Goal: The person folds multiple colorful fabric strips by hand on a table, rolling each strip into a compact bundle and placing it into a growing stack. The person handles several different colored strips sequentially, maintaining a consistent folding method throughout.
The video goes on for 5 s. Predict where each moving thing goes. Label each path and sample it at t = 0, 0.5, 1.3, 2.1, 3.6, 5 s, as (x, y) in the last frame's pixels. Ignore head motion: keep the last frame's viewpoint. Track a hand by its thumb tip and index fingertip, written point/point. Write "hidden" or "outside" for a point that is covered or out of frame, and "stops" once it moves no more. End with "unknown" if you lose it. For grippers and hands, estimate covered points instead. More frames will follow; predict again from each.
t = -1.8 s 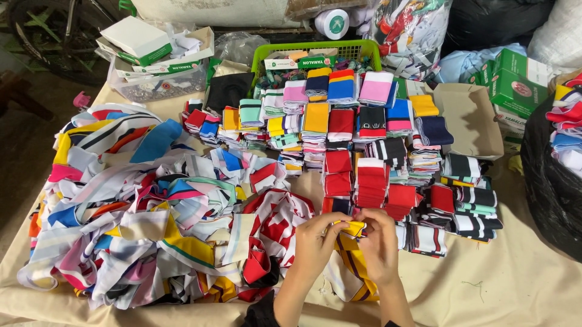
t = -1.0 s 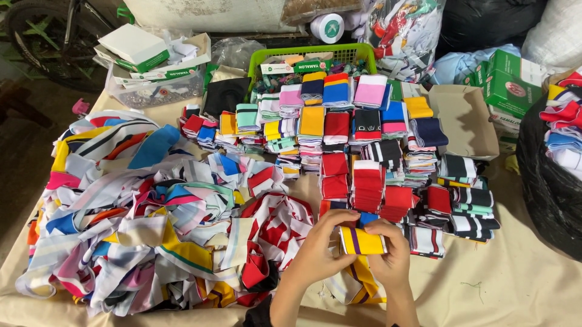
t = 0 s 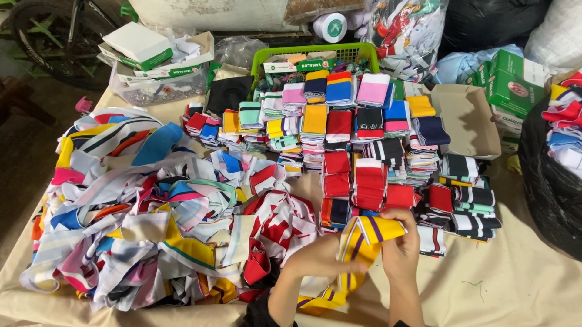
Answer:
yellow fabric strip with purple stripe: (358, 254) (352, 260) (347, 261) (348, 262) (329, 253) (345, 253)
left hand: (366, 268)/(367, 257) (345, 229)/(355, 221) (334, 214)/(341, 226) (350, 234)/(355, 232) (315, 212)/(315, 204) (342, 230)/(351, 212)
right hand: (382, 228)/(385, 219) (378, 229)/(380, 220) (377, 233)/(364, 229) (373, 228)/(359, 225) (336, 236)/(338, 229) (366, 232)/(362, 220)

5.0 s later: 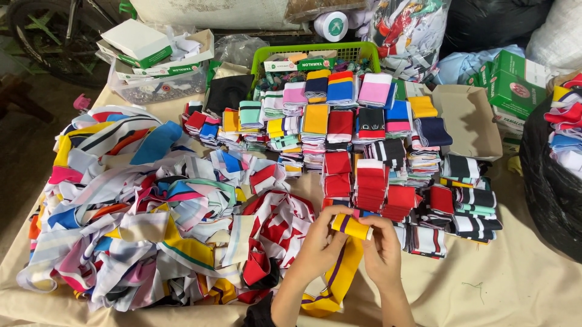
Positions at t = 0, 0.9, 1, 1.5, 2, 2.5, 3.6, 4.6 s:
yellow fabric strip with purple stripe: (346, 254) (344, 258) (343, 255) (339, 255) (344, 254) (350, 253) (375, 248) (357, 247)
left hand: (343, 231)/(353, 213) (339, 220)/(347, 221) (338, 219)/(344, 214) (338, 220)/(346, 214) (334, 233)/(347, 216) (341, 237)/(350, 233) (350, 293)/(335, 292) (343, 229)/(355, 227)
right hand: (367, 233)/(363, 221) (367, 227)/(357, 213) (371, 231)/(364, 207) (351, 232)/(349, 215) (361, 233)/(351, 222) (371, 235)/(366, 231) (402, 223)/(410, 217) (368, 241)/(366, 231)

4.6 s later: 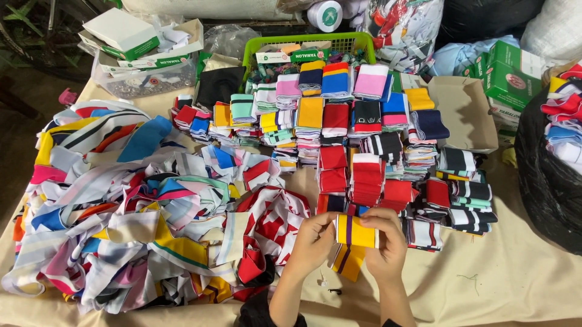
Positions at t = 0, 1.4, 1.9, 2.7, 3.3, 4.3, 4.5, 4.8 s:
yellow fabric strip with purple stripe: (354, 240) (340, 232) (347, 231) (341, 229) (341, 225) (339, 224) stops
left hand: (339, 222)/(351, 220) (331, 221)/(337, 214) (330, 221)/(342, 212) (338, 223)/(339, 215) (335, 222)/(340, 216) (332, 218)/(336, 212) stops
right hand: (364, 233)/(363, 224) (348, 225)/(342, 218) (360, 228)/(355, 225) (349, 229)/(349, 217) (346, 229)/(344, 215) (358, 232)/(355, 201) (348, 231)/(351, 199) (348, 228)/(353, 197)

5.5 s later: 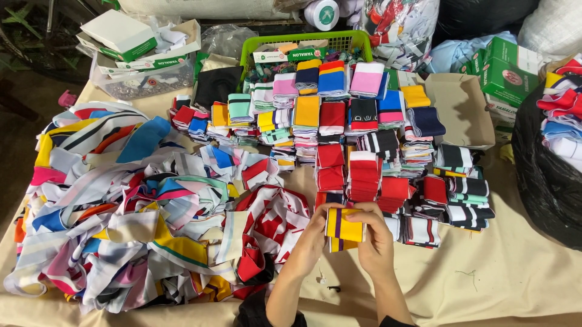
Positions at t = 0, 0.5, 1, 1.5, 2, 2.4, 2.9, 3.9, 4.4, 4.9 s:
yellow fabric strip with purple stripe: (345, 227) (337, 220) (333, 221) (343, 224) (351, 218) (421, 218) (435, 221) (438, 242) stops
cream fabric strip with pale blue stripe: (233, 235) (233, 235) (233, 235) (233, 235) (233, 235) (233, 235) (233, 235) (233, 235) (233, 235) (238, 252)
left hand: (323, 216)/(342, 210) (330, 219)/(330, 209) (328, 219)/(332, 211) (333, 226)/(336, 204) (343, 220)/(340, 193) (343, 214)/(341, 193) (334, 211)/(336, 191) (339, 212)/(348, 205) (281, 209)/(279, 195) (274, 224)/(251, 203)
right hand: (358, 224)/(349, 221) (356, 237)/(357, 195) (344, 223)/(340, 211) (354, 226)/(351, 220) (365, 231)/(364, 203) (433, 220)/(429, 209) (448, 216)/(455, 212) (439, 228)/(435, 219) (415, 230)/(410, 222) (411, 235)/(405, 227)

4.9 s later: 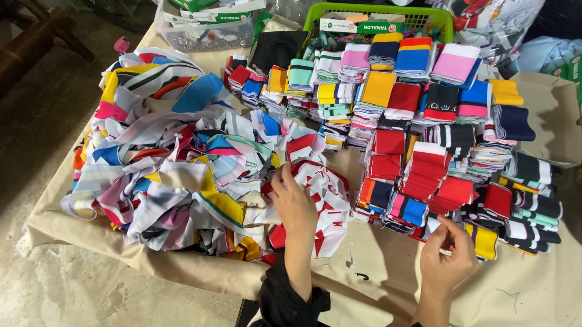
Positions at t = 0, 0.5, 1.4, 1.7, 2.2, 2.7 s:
cream fabric strip with pale blue stripe: (267, 209) (278, 213) (359, 209) (423, 219) (349, 220) (342, 210)
left hand: (305, 191)/(287, 166) (326, 185)/(315, 163) (352, 211)/(364, 183) (316, 192)/(320, 163) (356, 199)/(349, 186) (306, 176)/(300, 162)
right hand: (447, 228)/(443, 219) (414, 235)/(409, 224) (433, 224)/(433, 219) (528, 246)/(533, 249) (365, 229)/(357, 226) (386, 234)/(381, 234)

